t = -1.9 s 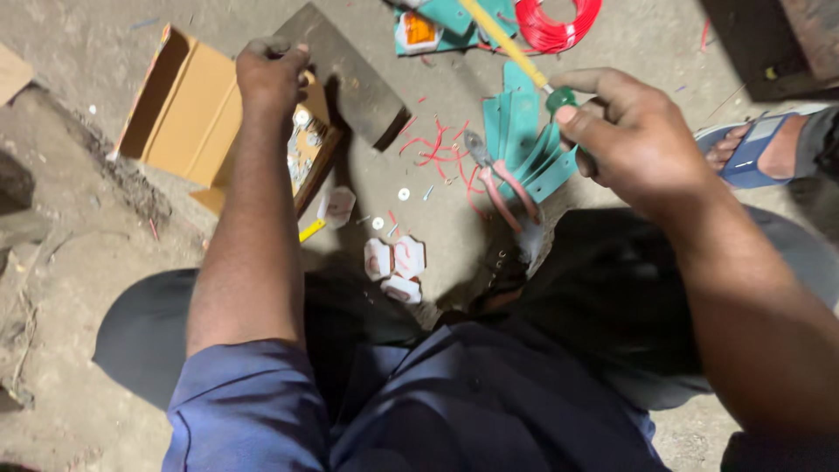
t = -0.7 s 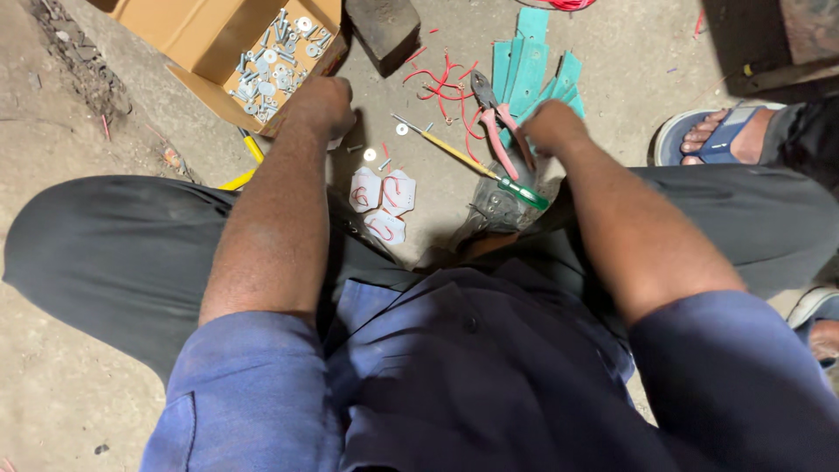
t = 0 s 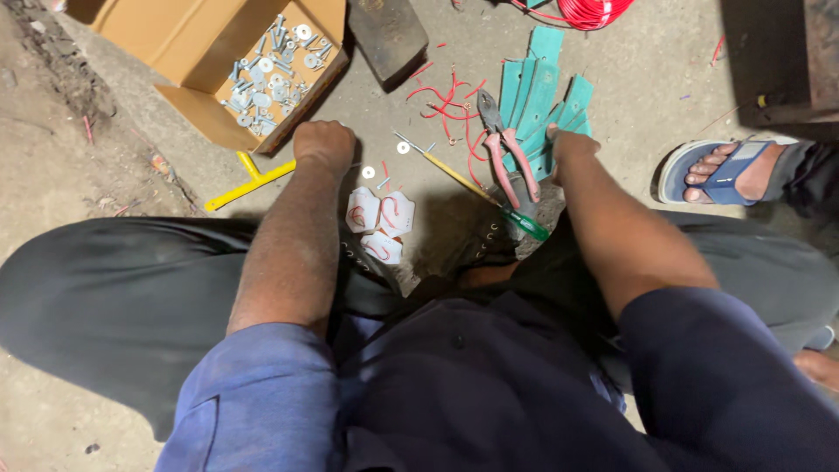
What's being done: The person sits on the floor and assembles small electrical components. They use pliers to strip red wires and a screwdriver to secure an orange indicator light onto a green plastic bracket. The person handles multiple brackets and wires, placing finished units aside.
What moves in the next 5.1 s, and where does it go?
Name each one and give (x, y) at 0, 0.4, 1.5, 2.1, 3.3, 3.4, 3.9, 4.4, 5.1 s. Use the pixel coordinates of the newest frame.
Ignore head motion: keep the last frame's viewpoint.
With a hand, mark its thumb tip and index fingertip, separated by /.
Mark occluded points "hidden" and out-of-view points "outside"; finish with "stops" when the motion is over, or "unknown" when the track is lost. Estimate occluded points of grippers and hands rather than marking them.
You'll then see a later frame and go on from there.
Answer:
pink-handled pliers: (501, 142) (501, 142) (501, 142) (496, 137) (472, 102) (472, 100) (479, 95) (465, 107) (440, 136)
orange indicator light with white base: hidden (361, 145) (399, 233) (383, 211) (416, 221) (413, 222) (393, 225) (372, 229) hidden
left hand: (340, 142)/(339, 143) (347, 129)/(344, 121) (391, 156)/(367, 147) (397, 132)/(388, 140) (450, 146)/(445, 154) (449, 141)/(449, 146) (458, 136)/(452, 124) (403, 77)/(405, 80) (397, 79)/(396, 81)
right hand: (550, 118)/(588, 147) (537, 114)/(567, 88) (540, 123)/(584, 103) (492, 155)/(520, 134) (459, 135)/(462, 138) (458, 131)/(459, 132) (467, 125)/(468, 129) (468, 148)/(458, 131) (474, 176)/(455, 134)

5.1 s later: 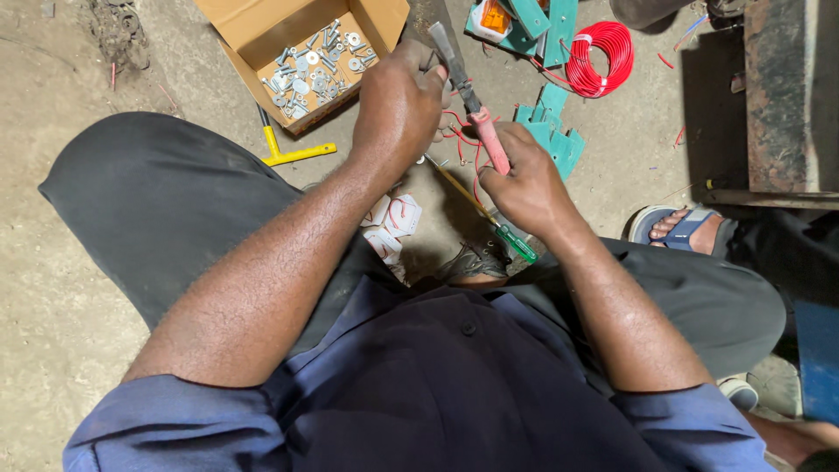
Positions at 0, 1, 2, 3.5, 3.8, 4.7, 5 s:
pink-handled pliers: (477, 115) (493, 121) (489, 117) (434, 206) (428, 198) stops
orange indicator light with white base: hidden (445, 101) hidden (424, 78) (426, 90) (429, 119) (434, 116)
green plastic bracket: hidden hidden hidden (539, 162) (539, 162) (507, 108) (483, 100)
left hand: (441, 68)/(439, 71) (429, 66)/(441, 75) (444, 78)/(448, 83) (418, 75)/(428, 82) (417, 90)/(419, 84) (440, 92)/(430, 87) (450, 93)/(443, 86)
right hand: (486, 170)/(476, 129) (502, 181)/(470, 144) (511, 167)/(508, 131) (439, 234)/(443, 213) (462, 202)/(463, 198) (525, 113)/(509, 114) (510, 98)/(475, 94)

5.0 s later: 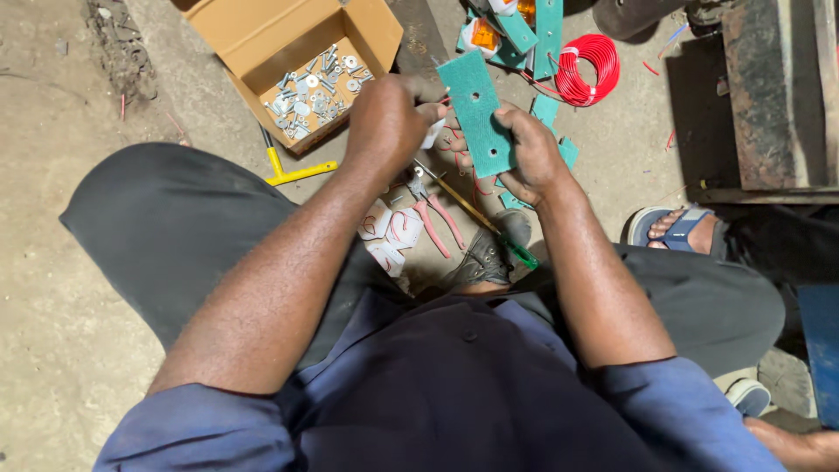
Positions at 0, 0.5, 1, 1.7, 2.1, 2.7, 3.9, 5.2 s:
orange indicator light with white base: (430, 131) hidden hidden hidden hidden (477, 148) (448, 104) (472, 89)
green plastic bracket: (477, 114) (464, 114) (454, 119) (467, 126) (475, 143) (472, 118) (451, 149) (451, 147)
left hand: (445, 108)/(438, 102) (451, 114)/(436, 116) (446, 106)/(435, 101) (450, 122)/(444, 79) (462, 135)/(455, 104) (490, 134)/(472, 91) (463, 82)/(466, 78) (446, 62)/(468, 49)
right hand: (503, 110)/(469, 109) (498, 102)/(452, 114) (479, 115)/(452, 98) (486, 118)/(461, 103) (476, 120)/(470, 117) (539, 85)/(529, 89) (481, 124)/(481, 81) (467, 126)/(498, 57)

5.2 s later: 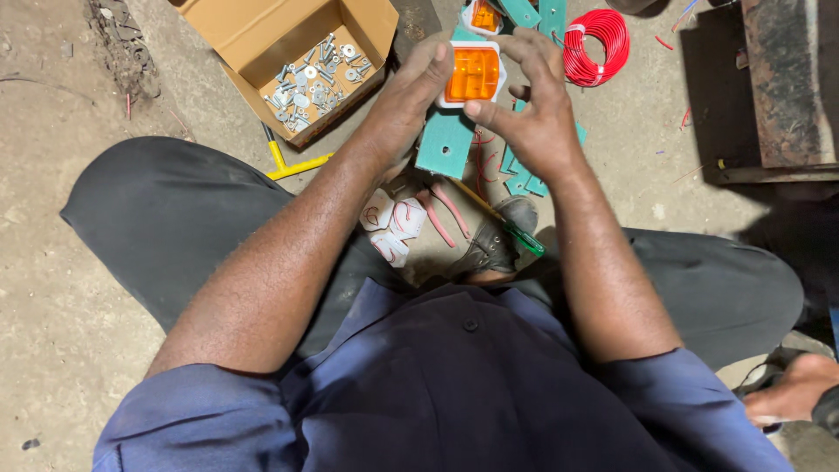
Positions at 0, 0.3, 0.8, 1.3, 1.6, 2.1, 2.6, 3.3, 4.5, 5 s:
orange indicator light with white base: (471, 75) (473, 81) (473, 69) (474, 86) (470, 87) (468, 79) (465, 79) (463, 79) (455, 103) (439, 89)
green plastic bracket: (448, 135) (448, 136) (440, 137) (443, 149) (438, 154) (438, 155) (436, 156) (436, 154) (428, 139) (427, 137)
left hand: (441, 49)/(466, 34) (432, 52)/(468, 50) (434, 42)/(456, 16) (470, 77)/(468, 37) (468, 88)/(465, 50) (482, 117)/(464, 49) (478, 107)/(464, 47) (478, 107)/(466, 47) (458, 95)/(449, 88) (463, 80)/(451, 78)
right hand: (467, 113)/(497, 40) (493, 110)/(499, 50) (448, 100)/(506, 42) (457, 132)/(491, 33) (443, 142)/(498, 29) (446, 126)/(496, 35) stops

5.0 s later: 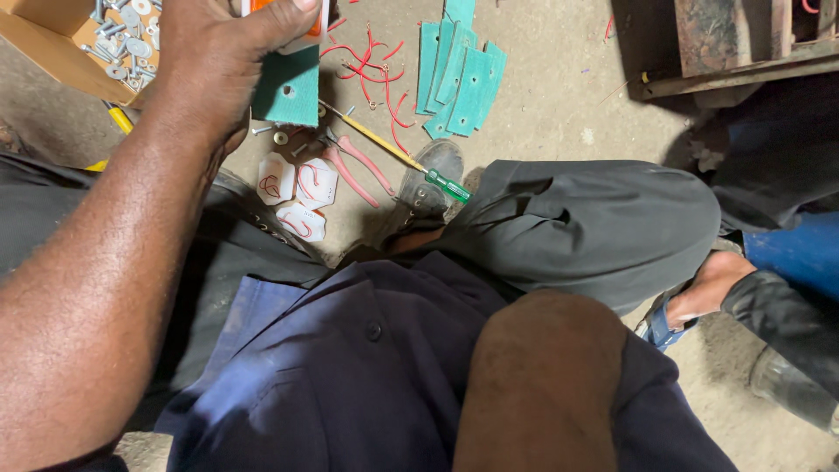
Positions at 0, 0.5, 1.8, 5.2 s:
orange indicator light with white base: (286, 16) outside hidden hidden
green plastic bracket: (287, 85) (276, 77) outside outside

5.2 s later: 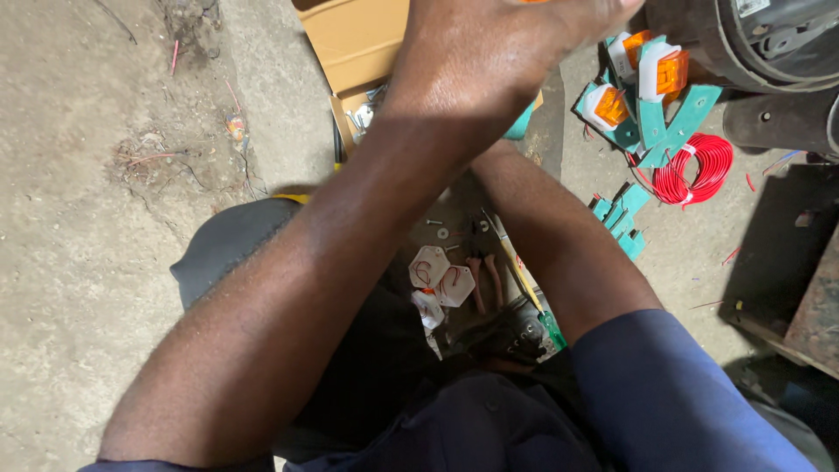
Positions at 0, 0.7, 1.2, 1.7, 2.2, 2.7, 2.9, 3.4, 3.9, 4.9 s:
orange indicator light with white base: hidden outside outside outside (538, 68) (500, 163) (496, 191) (486, 190) (485, 187) (492, 191)
green plastic bracket: (520, 123) (515, 123) (514, 121) (501, 127) (481, 149) (443, 194) (459, 224) (450, 216) (448, 211) (456, 217)
small metal screw: hidden hidden hidden hidden (501, 187) (506, 233) (516, 234) (501, 237) (507, 219) (519, 183)
left hand: (630, 9)/outside outside (611, 11)/outside (592, 15)/outside (567, 98)/(538, 39) (496, 194)/(494, 160) (501, 210)/(497, 191) (487, 209)/(484, 184) (488, 202)/(481, 180) (495, 207)/(498, 177)
right hand: (415, 105)/(418, 78) (421, 108)/(422, 81) (408, 113)/(407, 86) (403, 103)/(399, 72) (508, 186)/(501, 176) (517, 229)/(506, 223) (523, 232)/(521, 222) (508, 240)/(500, 230) (506, 233)/(498, 227) (522, 181)/(514, 174)

